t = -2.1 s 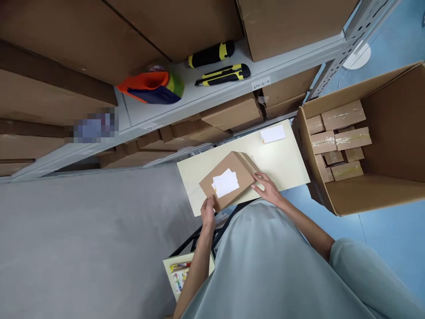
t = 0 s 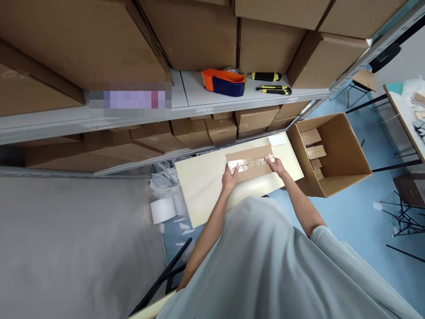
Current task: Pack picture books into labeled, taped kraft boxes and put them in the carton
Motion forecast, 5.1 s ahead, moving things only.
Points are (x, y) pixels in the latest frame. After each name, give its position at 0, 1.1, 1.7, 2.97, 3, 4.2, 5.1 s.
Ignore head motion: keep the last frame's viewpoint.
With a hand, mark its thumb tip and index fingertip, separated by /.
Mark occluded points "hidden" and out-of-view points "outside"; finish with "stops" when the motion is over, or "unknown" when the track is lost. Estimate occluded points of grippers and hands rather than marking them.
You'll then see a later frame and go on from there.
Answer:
taped kraft box with white label: (250, 164) (338, 153) (335, 162) (322, 164) (321, 164) (324, 157) (324, 157)
left hand: (238, 166)/(233, 163) (323, 154)/(319, 144) (329, 172)/(324, 169) (312, 157)/(310, 154) (312, 157)/(310, 153) (323, 161)/(320, 160) (267, 191)/(265, 191)
right hand: (264, 157)/(264, 159) (343, 171)/(337, 170) (345, 165)/(347, 164) (323, 170)/(328, 176) (322, 170)/(326, 176) (321, 165)/(318, 167) (284, 175)/(276, 173)

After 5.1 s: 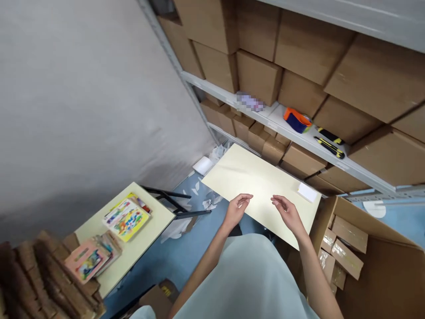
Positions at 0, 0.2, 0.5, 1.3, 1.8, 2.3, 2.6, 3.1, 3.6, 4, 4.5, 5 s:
small pink picture book: (86, 261) (86, 261) (86, 261) (86, 261) (86, 261) (86, 261) (87, 264) (96, 266) (136, 220) (196, 193) (241, 187) (249, 186)
left hand: (252, 199)/(251, 200) (216, 190)/(219, 191) (165, 190)/(171, 192) (81, 257)/(99, 252) (33, 274)/(53, 266) (55, 286)/(45, 287) (75, 278)/(66, 280) (84, 282)/(79, 281) (110, 234)/(112, 225) (175, 197)/(183, 186) (229, 190)/(233, 184) (240, 188)/(244, 181)
right hand: (274, 200)/(271, 197) (232, 189)/(235, 187) (179, 183)/(188, 182) (112, 227)/(129, 227) (61, 251)/(97, 244) (53, 285)/(67, 276) (59, 295)/(70, 283) (81, 276)/(84, 273) (113, 231)/(126, 225) (177, 204)/(188, 203) (239, 196)/(244, 196) (250, 192)/(253, 194)

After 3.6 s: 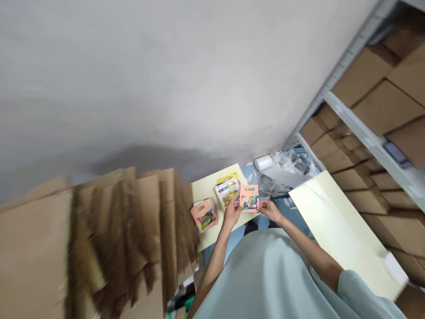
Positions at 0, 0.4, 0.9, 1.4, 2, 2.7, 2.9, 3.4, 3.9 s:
small pink picture book: (249, 198) (307, 207) (340, 222) (343, 223) (315, 192) (314, 186) (320, 188) (350, 209) (356, 218)
left hand: (241, 204)/(240, 196) (301, 205)/(303, 197) (343, 224)/(342, 218) (346, 225)/(345, 218) (316, 192)/(314, 188) unknown
right hand: (255, 208)/(258, 206) (320, 221)/(316, 220) (362, 241)/(357, 239) (366, 240)/(360, 239) (329, 197)/(330, 200) (320, 188)/(323, 192) (329, 192)/(331, 195) (365, 220)/(360, 221) (378, 235)/(374, 235)

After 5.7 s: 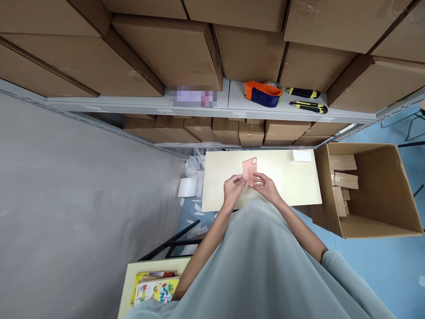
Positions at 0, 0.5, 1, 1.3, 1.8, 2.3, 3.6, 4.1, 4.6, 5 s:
small pink picture book: (250, 172) (254, 174) (255, 179) (255, 182) (257, 185) (250, 179) (215, 163) stops
translucent white foam wrapping sheet: (242, 180) (242, 180) (242, 180) (242, 180) (242, 180) (242, 180) (242, 180) (238, 185) (242, 186) (268, 187)
left hand: (247, 178)/(245, 177) (254, 178)/(252, 176) (251, 183)/(247, 180) (248, 184)/(246, 182) (247, 186)/(247, 187) (241, 184)/(241, 178) (205, 179)/(205, 174) (206, 189)/(204, 189) (205, 192)/(207, 192) (228, 190)/(228, 191)
right hand: (250, 185)/(252, 174) (255, 178)/(258, 178) (260, 184)/(263, 184) (260, 184)/(261, 182) (264, 183)/(263, 184) (258, 182)/(258, 178) (227, 172)/(230, 171) (277, 186)/(280, 186) (282, 186)/(281, 188) (308, 187)/(307, 189)

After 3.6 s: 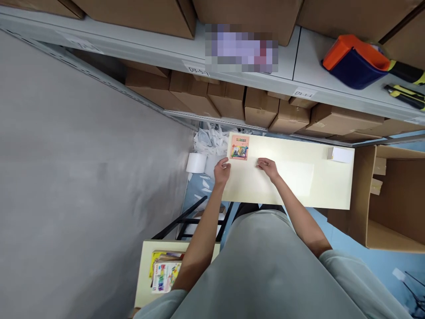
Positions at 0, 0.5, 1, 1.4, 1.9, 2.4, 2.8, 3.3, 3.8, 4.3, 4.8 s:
small pink picture book: (240, 147) (240, 147) (240, 147) (240, 147) (240, 147) (240, 147) (240, 147) (241, 146) (278, 153) (329, 186) (329, 180)
translucent white foam wrapping sheet: (272, 176) (266, 178) (272, 180) (301, 185) (307, 182) (295, 178) (286, 176) stops
left hand: (229, 164)/(229, 159) (228, 175)/(226, 175) (229, 180)/(230, 180) (256, 182)/(255, 182) (267, 179)/(268, 180) (275, 179)/(274, 178) (248, 168)/(246, 165) (233, 152)/(232, 149) (269, 154)/(270, 153) (323, 187)/(322, 188) (323, 182)/(325, 181)
right hand: (257, 162)/(259, 161) (306, 184)/(308, 185) (313, 186)/(310, 187) (342, 192)/(339, 193) (344, 191)/(341, 192) (318, 181)/(316, 180) (274, 168)/(270, 165) (248, 165)/(245, 157) unknown

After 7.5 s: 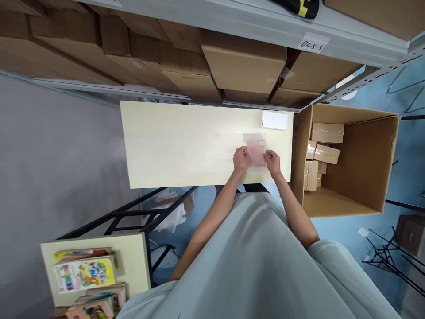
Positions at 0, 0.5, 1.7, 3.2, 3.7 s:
small pink picture book: (256, 153) (242, 152) (233, 153) (203, 158) (203, 158)
left hand: (245, 153)/(248, 148) (240, 151)/(241, 153) (230, 158)/(232, 154) (192, 98)/(203, 91) (200, 13)/outside
right hand: (263, 153)/(263, 152) (241, 155)/(242, 151) (240, 156)/(239, 153) (222, 113)/(224, 103) (264, 6)/outside

